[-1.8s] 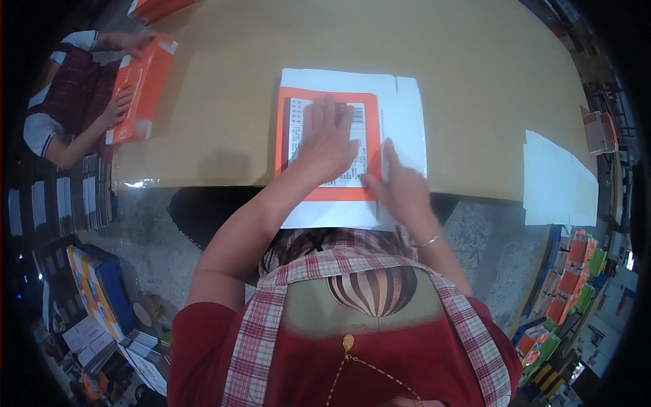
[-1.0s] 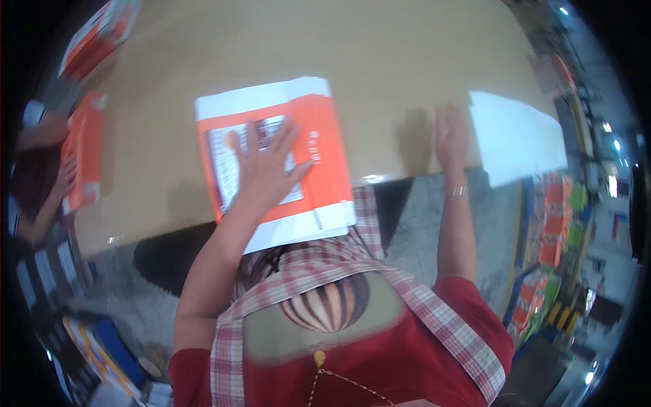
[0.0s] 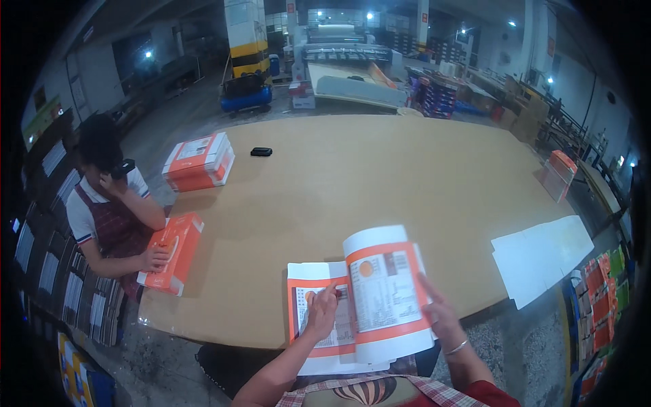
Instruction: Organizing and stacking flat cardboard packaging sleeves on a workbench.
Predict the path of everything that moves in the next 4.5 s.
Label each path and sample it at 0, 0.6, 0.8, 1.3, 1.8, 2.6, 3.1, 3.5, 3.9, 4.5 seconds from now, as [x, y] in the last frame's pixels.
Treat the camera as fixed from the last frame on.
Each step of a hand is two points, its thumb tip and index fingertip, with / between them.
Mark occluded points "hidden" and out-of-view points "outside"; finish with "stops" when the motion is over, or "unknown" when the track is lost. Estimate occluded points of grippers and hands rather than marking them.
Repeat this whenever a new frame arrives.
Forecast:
orange and white cardboard sleeve: [317, 310] [298, 273] hidden hidden hidden hidden hidden hidden hidden hidden
orange and white cardboard sleeve: [387, 295] [357, 310] [337, 312] [335, 312] [340, 311] [330, 313] [285, 282] hidden hidden hidden
orange and white cardboard sleeve: hidden hidden hidden hidden [535, 261] [439, 274] [351, 300] [332, 306] [338, 315] [333, 317]
left hand: [341, 298]/[335, 282] [327, 305]/[313, 275] [315, 315]/[315, 289] [347, 310]/[333, 285] [358, 316]/[351, 289] [348, 312]/[341, 288] [319, 289]/[312, 275] [304, 298]/[296, 273] [341, 310]/[329, 285] [359, 313]/[350, 286]
right hand: [426, 311]/[419, 276] [376, 324]/[397, 290] [348, 329]/[368, 296] [365, 309]/[363, 280] [486, 268]/[491, 265] [462, 296]/[462, 259] [375, 326]/[393, 296] [341, 332]/[360, 306] [391, 296]/[394, 286] [432, 280]/[432, 271]

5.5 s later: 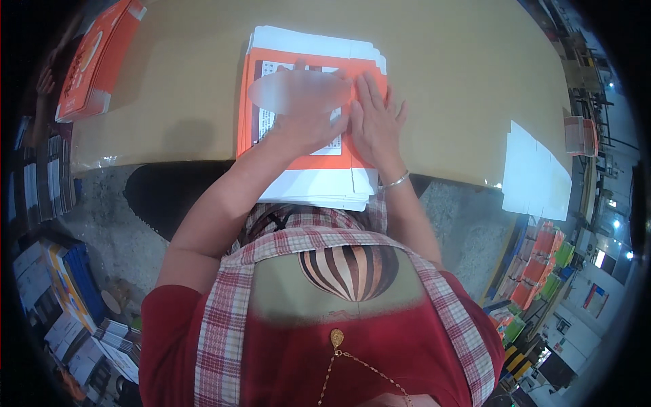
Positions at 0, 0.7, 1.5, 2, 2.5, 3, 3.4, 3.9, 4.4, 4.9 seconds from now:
orange and white cardboard sleeve: [311, 117] [373, 123] [363, 119] [332, 101] [308, 69] [308, 69] [308, 69] hidden hidden hidden
orange and white cardboard sleeve: hidden [521, 168] [438, 121] [436, 113] [368, 71] [333, 76] [342, 95] [304, 107] [306, 104] [310, 111]
left hand: [342, 115]/[346, 77] [320, 111]/[322, 75] [333, 118]/[338, 80] [337, 118]/[337, 82] [287, 69]/[312, 71] [281, 66]/[289, 58] [286, 86]/[281, 42] [288, 105]/[297, 74] [323, 99]/[317, 67] [339, 110]/[347, 82]
right hand: [353, 107]/[362, 80] [471, 158]/[493, 161] [453, 157]/[475, 125] [347, 97]/[348, 49] [435, 153]/[452, 104] [369, 141]/[380, 87] [354, 145]/[389, 110] [309, 157]/[337, 117] [343, 123]/[349, 85] [340, 115]/[353, 87]

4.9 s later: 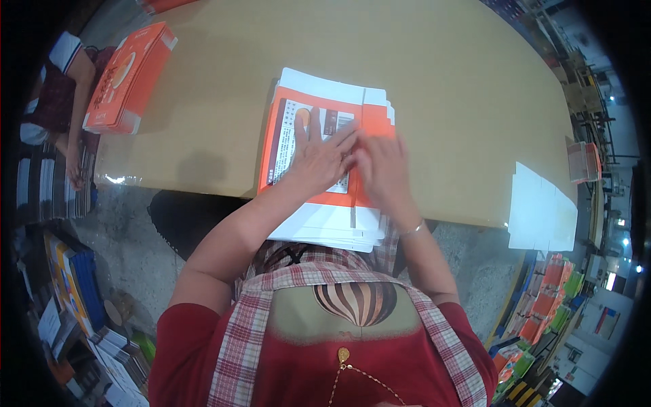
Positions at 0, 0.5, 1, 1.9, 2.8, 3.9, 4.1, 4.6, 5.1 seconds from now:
orange and white cardboard sleeve: [325, 155] [325, 152] [334, 146] [296, 143] hidden hidden hidden hidden hidden
orange and white cardboard sleeve: hidden hidden hidden [394, 142] [336, 158] [336, 156] [327, 156] [326, 154] [292, 135]
orange and white cardboard sleeve: hidden hidden hidden hidden hidden [550, 217] [523, 202] [489, 198] [369, 158]
left hand: [352, 155]/[359, 129] [359, 161]/[355, 122] [372, 160]/[370, 122] [334, 123]/[328, 105] [344, 164]/[349, 131] [373, 190]/[379, 150] [360, 189]/[363, 148] [365, 186]/[367, 148] [337, 144]/[332, 129]
right hand: [352, 160]/[365, 133] [368, 139]/[373, 112] [490, 194]/[510, 187] [448, 185]/[454, 141] [373, 169]/[393, 145] [517, 209]/[528, 202] [456, 204]/[479, 182] [484, 215]/[490, 181] [414, 198]/[422, 163]

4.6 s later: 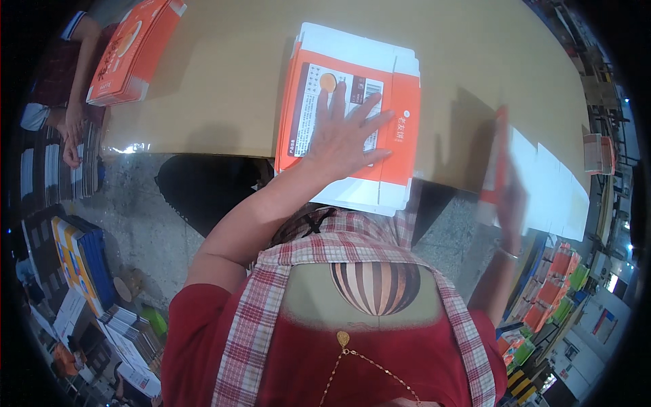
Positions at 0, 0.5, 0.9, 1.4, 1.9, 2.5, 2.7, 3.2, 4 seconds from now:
orange and white cardboard sleeve: [348, 117] [313, 96] hidden hidden hidden hidden hidden hidden hidden
orange and white cardboard sleeve: [511, 173] [394, 122] [368, 119] [356, 122] [348, 120] [343, 124] [336, 121] [348, 118] [339, 117]
left hand: [388, 151]/[391, 112] [361, 105]/[355, 91] [337, 108]/[334, 68] [361, 127]/[365, 95] [365, 126]/[368, 96] [372, 146]/[375, 105] [366, 139]/[369, 100] [359, 136]/[369, 102] [351, 121]/[356, 88]
right hand: [504, 190]/[512, 156] [438, 166]/[446, 131] [403, 155]/[430, 121] [438, 128]/[447, 112] [377, 128]/[393, 101] [452, 125]/[460, 101] [386, 118]/[395, 89] [513, 149]/[531, 144] [481, 178]/[496, 140]

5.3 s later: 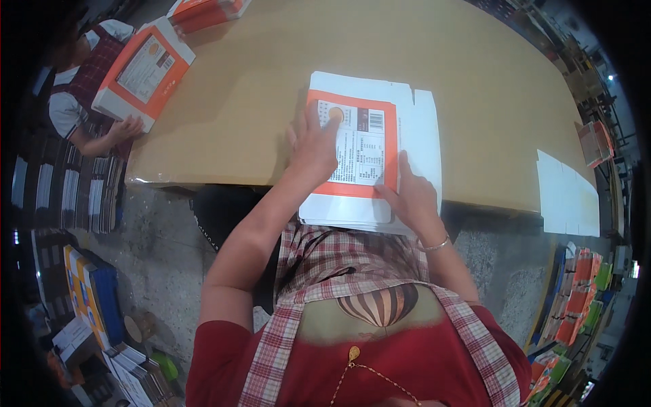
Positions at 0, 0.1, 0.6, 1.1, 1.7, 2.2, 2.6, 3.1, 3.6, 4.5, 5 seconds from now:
orange and white cardboard sleeve: [366, 148] [365, 149] [353, 156] [361, 156] [349, 156] [332, 155] [336, 157] [356, 158] [353, 153] hidden hidden
orange and white cardboard sleeve: hidden hidden hidden hidden hidden hidden hidden [513, 196] [486, 150] [367, 157] [363, 157]
stack of white unfolded cardboard sheets: [567, 196] [567, 196] [567, 196] [567, 196] [562, 200] [556, 195] [533, 192] [525, 190] stops
left hand: [334, 144]/[335, 109] [341, 143]/[347, 112] [372, 156]/[362, 124] [376, 163]/[383, 132] [350, 162]/[354, 132] [333, 164]/[337, 133] [335, 165]/[340, 134] [362, 164]/[372, 132] [366, 146]/[365, 118] [332, 136]/[324, 103] [378, 160]/[369, 125]
right hand: [378, 187]/[404, 152] [381, 188]/[403, 157] [405, 150]/[405, 116] [390, 158]/[400, 133] [554, 218]/[549, 232] [553, 226]/[555, 225] [518, 233]/[521, 231] [456, 231]/[473, 189] [544, 187]/[543, 141] [383, 182]/[411, 145] [438, 145]/[436, 126]

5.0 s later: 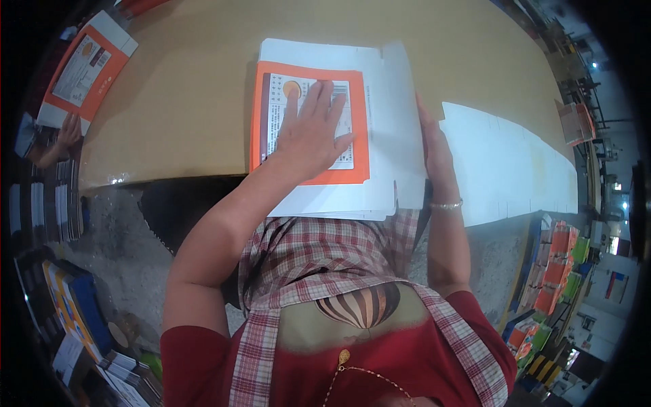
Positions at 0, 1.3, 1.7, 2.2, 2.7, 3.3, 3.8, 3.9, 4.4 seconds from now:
orange and white cardboard sleeve: [334, 130] [310, 133] [270, 105] hidden hidden hidden hidden hidden hidden
orange and white cardboard sleeve: hidden [428, 117] [360, 119] [329, 131] [322, 130] [323, 129] [262, 131] [262, 131] hidden
orange and white cardboard sleeve: hidden hidden hidden hidden hidden [506, 166] [356, 112] [344, 120] [315, 121]
left hand: [350, 133]/[340, 94] [353, 111]/[344, 75] [330, 99]/[302, 61] [324, 118]/[320, 83] [339, 125]/[335, 90] [345, 136]/[352, 101] [302, 76]/[302, 66] [306, 87]/[296, 69] [271, 94]/[269, 68]
right hand: [420, 117]/[417, 96] [493, 163]/[496, 113] [399, 154]/[420, 124] [397, 134]/[403, 120] [340, 148]/[364, 112] [471, 182]/[461, 145] [423, 158]/[427, 113] [401, 157]/[407, 117] [336, 146]/[349, 114]

